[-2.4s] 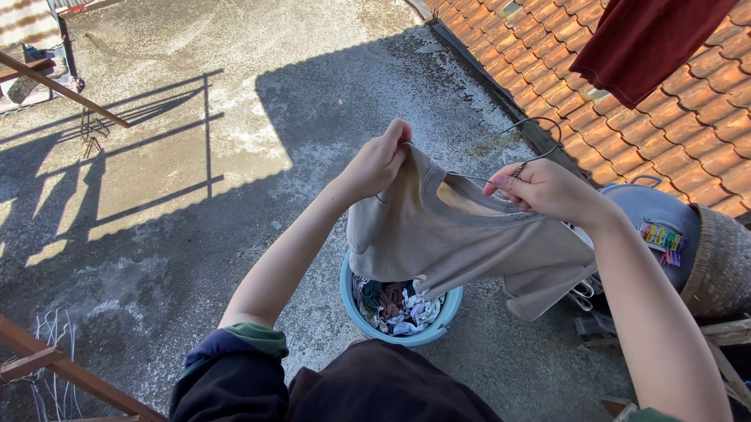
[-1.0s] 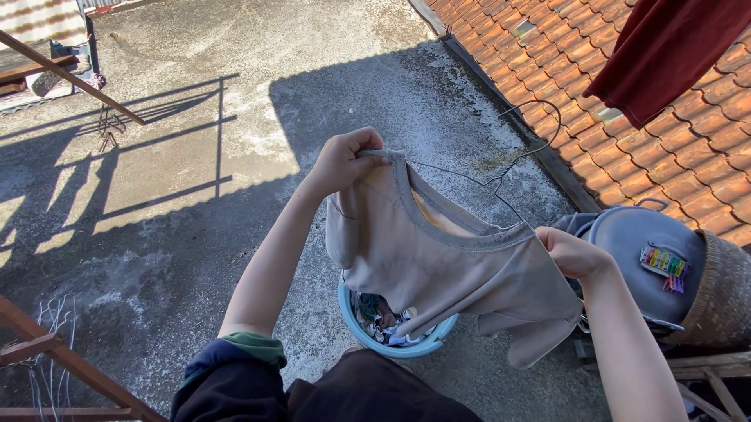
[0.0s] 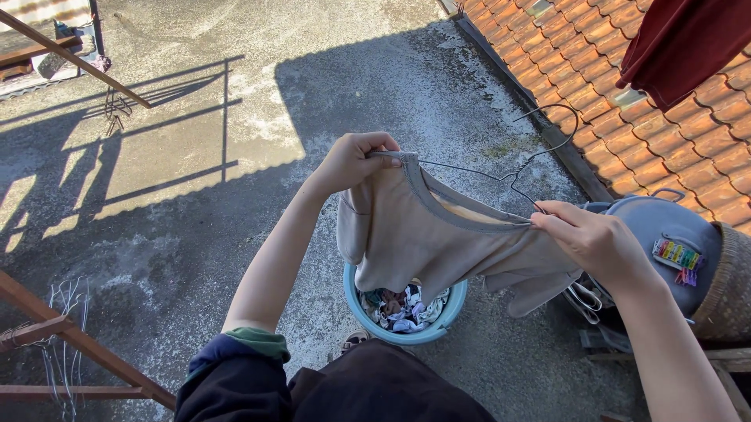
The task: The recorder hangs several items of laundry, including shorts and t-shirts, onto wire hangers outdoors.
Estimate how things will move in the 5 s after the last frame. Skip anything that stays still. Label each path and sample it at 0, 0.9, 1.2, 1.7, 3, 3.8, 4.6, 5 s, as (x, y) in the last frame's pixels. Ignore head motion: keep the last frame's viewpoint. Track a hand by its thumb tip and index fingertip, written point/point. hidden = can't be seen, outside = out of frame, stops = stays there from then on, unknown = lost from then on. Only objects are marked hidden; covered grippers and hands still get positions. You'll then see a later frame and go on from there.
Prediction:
beige t-shirt: (446, 243) (485, 236) (491, 244) (467, 241) (458, 241) (461, 245) (327, 237) (222, 228)
wire hanger: (507, 188) (536, 172) (543, 167) (536, 191) (462, 175) (462, 153) (309, 178) (169, 149)
left hand: (397, 162)/(397, 155) (408, 178)/(416, 166) (415, 176)/(422, 167) (407, 178)/(414, 166) (400, 164)/(400, 158) (337, 201)/(329, 174) (151, 235)/(155, 228) (82, 242)/(83, 229)
right hand: (547, 229)/(539, 217) (654, 206)/(654, 206) (580, 229)/(585, 227) (542, 223)/(553, 222) (561, 224)/(570, 206) (556, 173)/(560, 172) (387, 173)/(395, 173) (253, 123)/(261, 123)

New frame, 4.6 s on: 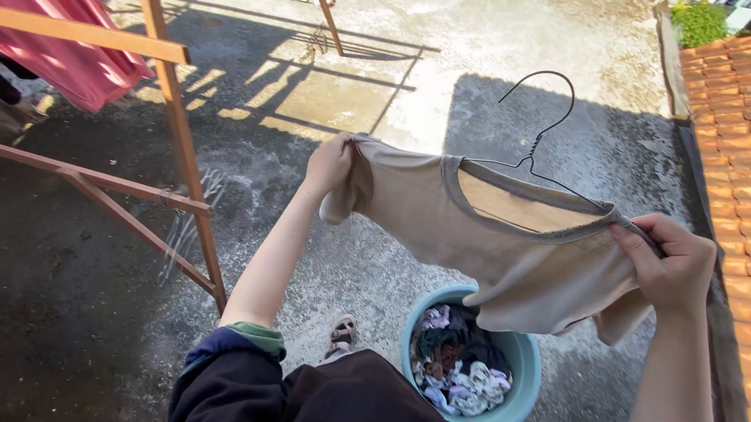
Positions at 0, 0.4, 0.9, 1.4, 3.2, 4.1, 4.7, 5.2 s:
beige t-shirt: (505, 244) (424, 183) (385, 100) (301, 74) (78, 44) (146, 109) stops
wire hanger: (524, 178) (415, 77) outside outside outside hidden hidden hidden
left hand: (348, 140)/(352, 136) (306, 116)/(310, 105) (268, 43)/(266, 47) (149, 11)/(144, 10) outside (157, 11)/(122, 26) (273, 141)/(252, 160) (324, 220)/(312, 247)
right hand: (620, 226)/(626, 231) (499, 94)/(504, 97) outside outside outside (138, 1)/outside (240, 95)/(216, 107) (233, 169)/(216, 188)

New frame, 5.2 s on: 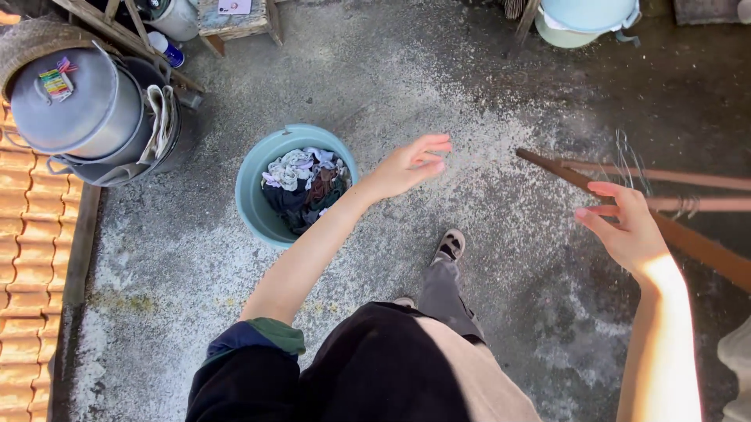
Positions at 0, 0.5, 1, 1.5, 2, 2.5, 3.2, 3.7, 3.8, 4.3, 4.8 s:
wire hanger: hidden hidden hidden hidden hidden hidden (483, 319) (495, 298) (494, 294) (487, 241) (463, 179)
left hand: (441, 166)/(447, 137) (482, 42)/(488, 34) (567, 19)/(577, 19) (662, 83)/(671, 89) (726, 174)/(732, 185) (673, 248)/(672, 259) (535, 261)/(530, 266) (529, 271)/(525, 287) (527, 272)/(526, 291) (518, 261)/(518, 277) (499, 216)/(488, 226)
right hand: (581, 214)/(589, 188) (596, 86)/(602, 74) (646, 88)/(662, 85) (653, 179)/(667, 191) (671, 240)/(682, 257) (574, 270)/(573, 288) (487, 277)/(480, 287) (487, 267)/(488, 268) (487, 263)/(487, 264) (480, 221)/(478, 225) (455, 168)/(454, 173)

